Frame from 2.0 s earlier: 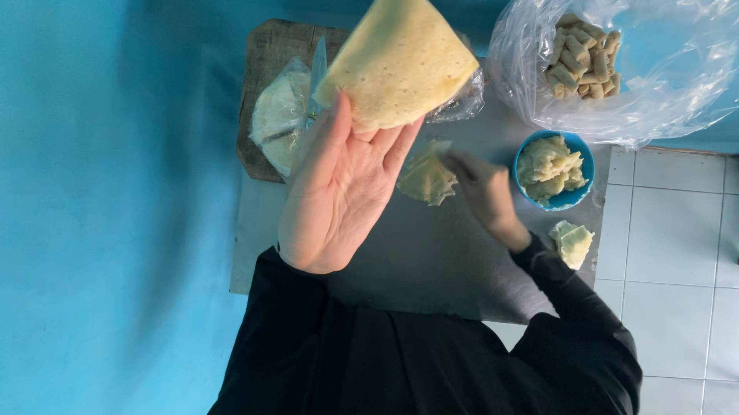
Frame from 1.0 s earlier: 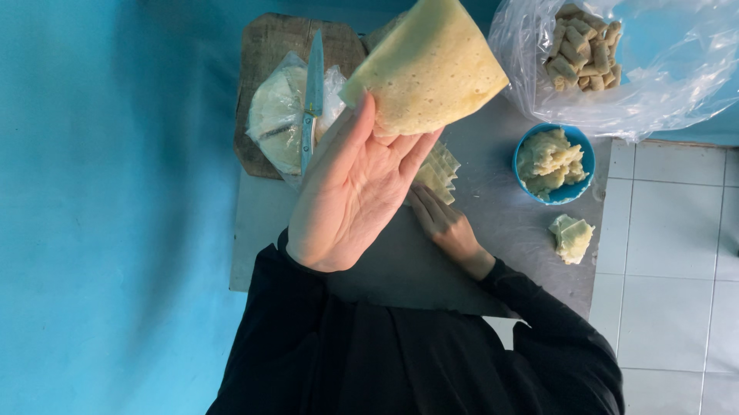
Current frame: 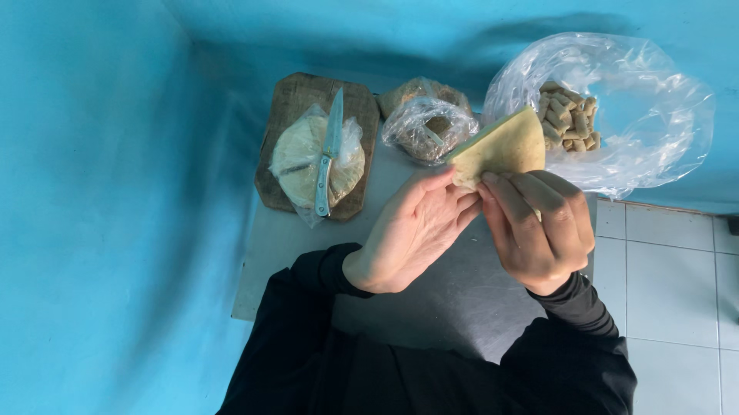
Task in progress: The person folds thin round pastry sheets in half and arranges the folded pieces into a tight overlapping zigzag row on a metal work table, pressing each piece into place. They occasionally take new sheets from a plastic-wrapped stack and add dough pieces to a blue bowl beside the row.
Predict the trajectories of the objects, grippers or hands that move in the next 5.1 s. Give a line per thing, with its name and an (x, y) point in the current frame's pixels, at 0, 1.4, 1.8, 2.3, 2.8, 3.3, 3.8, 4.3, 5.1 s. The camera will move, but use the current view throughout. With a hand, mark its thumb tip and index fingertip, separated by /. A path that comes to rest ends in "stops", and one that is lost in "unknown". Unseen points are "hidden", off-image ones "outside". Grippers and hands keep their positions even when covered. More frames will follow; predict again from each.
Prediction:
stack of yellow pastry sheets: (503, 150) (470, 139) (472, 148) (449, 163) (435, 126) (438, 137) (435, 134) (500, 183) (452, 179)
thin pastry sheet: hidden (488, 136) (538, 114) (487, 203) (434, 218) (433, 231) (433, 231) hidden hidden
left hand: (446, 167)/(502, 155) (452, 160)/(479, 130) (440, 173)/(470, 145) (406, 197)/(439, 164) (384, 156)/(425, 129) (387, 161)/(426, 135) (388, 168)/(429, 141) (442, 214)/(479, 191) (413, 203)/(450, 178)
right hand: (486, 186)/(495, 175) (510, 140)/(521, 131) (575, 99)/(558, 98) (496, 169)/(480, 159) (434, 247)/(423, 230) (424, 262)/(417, 245) (411, 271)/(410, 252) (497, 249)/(513, 245) (588, 148)/(571, 136)

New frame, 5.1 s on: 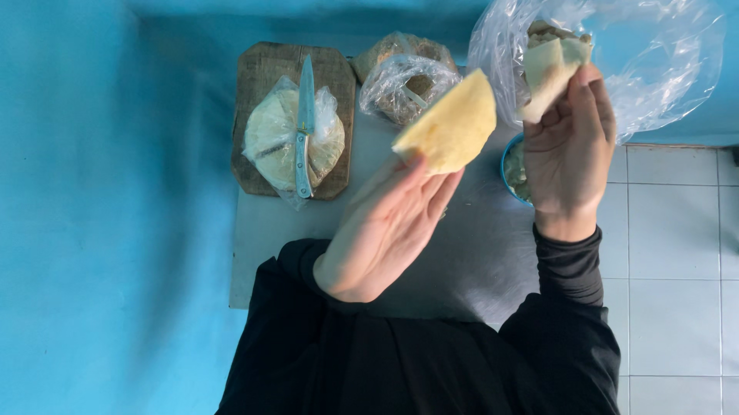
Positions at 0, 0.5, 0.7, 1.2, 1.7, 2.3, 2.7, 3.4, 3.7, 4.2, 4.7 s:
stack of yellow pastry sheets: (453, 127) (385, 83) (401, 82) (415, 93) (420, 99) (416, 102) (428, 103) (439, 105) (458, 113) (502, 136) (504, 115)
thin pastry sheet: (551, 71) (431, 162) (422, 182) (429, 193) (429, 193) (429, 193) (429, 193) (429, 193) hidden hidden hidden
left hand: (416, 157)/(450, 126) (345, 124)/(379, 81) (354, 120)/(389, 85) (360, 126)/(394, 92) (363, 131)/(397, 97) (366, 135)/(399, 102) (377, 140)/(410, 108) (388, 141)/(421, 112) (409, 140)/(450, 111) (449, 160)/(493, 149) (468, 151)/(509, 129)
right hand: (590, 79)/(572, 68) (451, 165)/(447, 153) (441, 205)/(428, 185) (421, 221)/(415, 203) (420, 219)/(414, 208) (416, 232)/(409, 218) (444, 237)/(430, 221) (440, 236)/(434, 221) (444, 228)/(446, 215) (465, 189)/(493, 175) (508, 149)/(516, 145)

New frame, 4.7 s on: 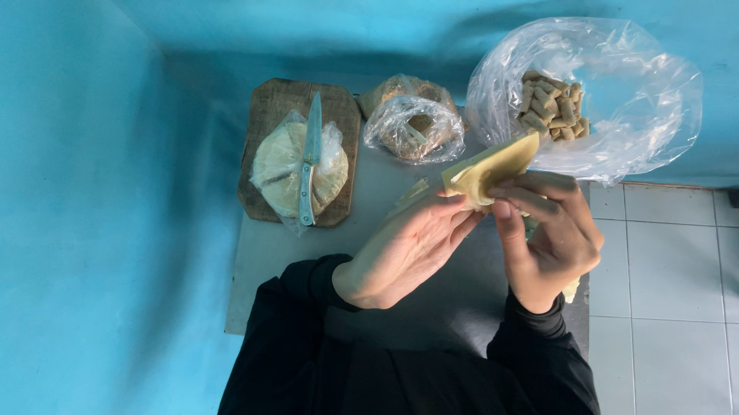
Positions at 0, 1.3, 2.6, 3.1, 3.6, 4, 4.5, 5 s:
stack of yellow pastry sheets: (491, 165) (466, 266) (439, 322) (494, 333) (504, 300) (506, 286) (490, 264) (474, 288)
thin pastry sheet: (490, 182) (480, 276) hidden hidden hidden hidden hidden hidden
thin pastry sheet: hidden hidden hidden hidden outside hidden outside (504, 399)
left hand: (455, 197)/(496, 177) (409, 273)/(452, 249) (375, 334)/(426, 285) (453, 361)/(499, 334) (490, 338)/(513, 309) (487, 316)/(514, 294) (479, 297)/(501, 254) (428, 306)/(461, 276)
right hand: (496, 196)/(503, 192) (489, 274)/(491, 260) (409, 347)/(411, 330) (468, 355)/(496, 363) (520, 306)/(526, 303) (518, 293)/(529, 290) (584, 263)/(582, 253) (523, 222)/(499, 207)

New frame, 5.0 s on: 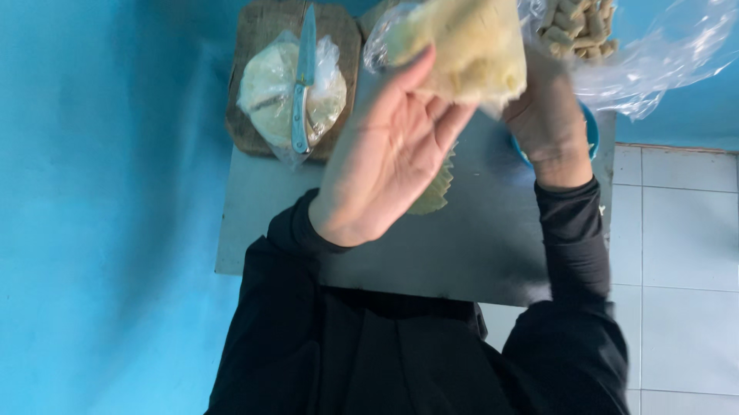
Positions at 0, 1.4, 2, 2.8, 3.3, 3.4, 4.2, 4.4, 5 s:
stack of yellow pastry sheets: (468, 48) (452, 66) (483, 70) (447, 54) (428, 49) (425, 52) (441, 47) (442, 54) (445, 61)
thin pastry sheet: (499, 101) (409, 198) (409, 198) (409, 198) (409, 198) (409, 198) hidden hidden hidden
thin pastry sheet: hidden hidden hidden (496, 35) (476, 64) (447, 115) (412, 183) (409, 192) (409, 192)
left hand: (411, 67)/(453, 51) (379, 70)/(421, 55) (427, 103)/(471, 99) (430, 62)/(471, 40) (396, 60)/(427, 37) (389, 60)/(416, 38) (380, 62)/(415, 43) (379, 62)/(420, 48) (381, 61)/(422, 47)
right hand: (530, 64)/(503, 51) (416, 225)/(404, 205) (486, 130)/(505, 112) (516, 17)/(509, 26) (506, 43)/(483, 33) (457, 96)/(440, 84) (417, 219)/(401, 201) (416, 218)/(403, 204) (410, 217)/(400, 205)

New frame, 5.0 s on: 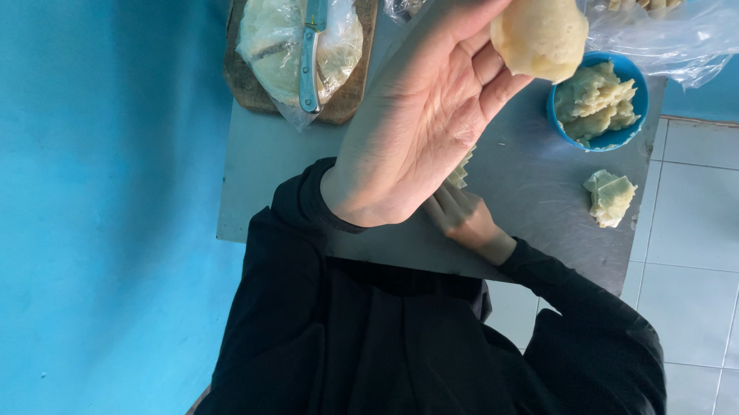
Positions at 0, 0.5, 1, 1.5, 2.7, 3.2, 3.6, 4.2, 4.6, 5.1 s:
stack of yellow pastry sheets: (540, 35) (575, 29) (589, 104) (443, 180) (433, 183) (431, 185) (424, 172) stops
left hand: (459, 31)/(507, 12) (487, 38)/(526, 19) (581, 117)/(590, 79) (443, 176)/(431, 168) (402, 188)/(397, 178) (401, 188)/(395, 179) (399, 205)/(412, 197) (398, 205)/(414, 196) (404, 215)/(430, 209) (420, 238)/(458, 228)
right hand: (436, 201)/(426, 187) (424, 198)/(430, 181) (639, 130)/(624, 108) (456, 181)/(461, 170) (460, 195)/(467, 187) (461, 199)/(469, 187) (457, 212)/(452, 199) (449, 215)/(452, 202) (540, 147)/(578, 104) (529, 107)/(579, 69)

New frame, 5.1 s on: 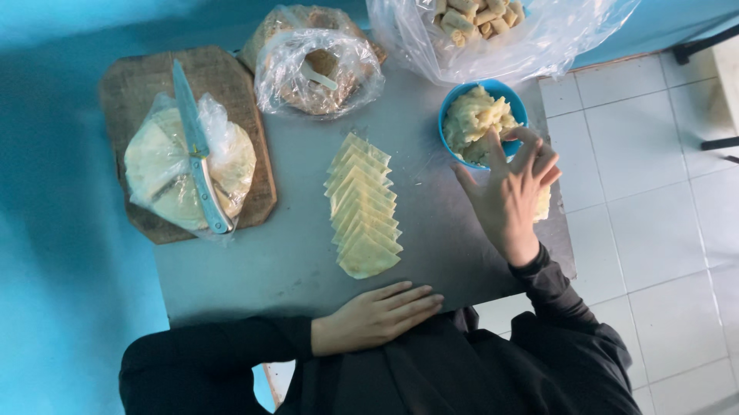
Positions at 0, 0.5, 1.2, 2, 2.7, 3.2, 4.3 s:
left hand: (406, 323)/(436, 304) (399, 315)/(429, 295) (402, 321)/(432, 301) (428, 328)/(427, 295) (435, 309)/(417, 278) (422, 309)/(401, 283) (395, 302)/(381, 265)
right hand: (456, 174)/(484, 136) (441, 159)/(470, 142) (475, 144)/(467, 158) (439, 259)/(405, 242) (424, 274)/(402, 246) (431, 294)/(406, 256) (494, 192)/(518, 169)

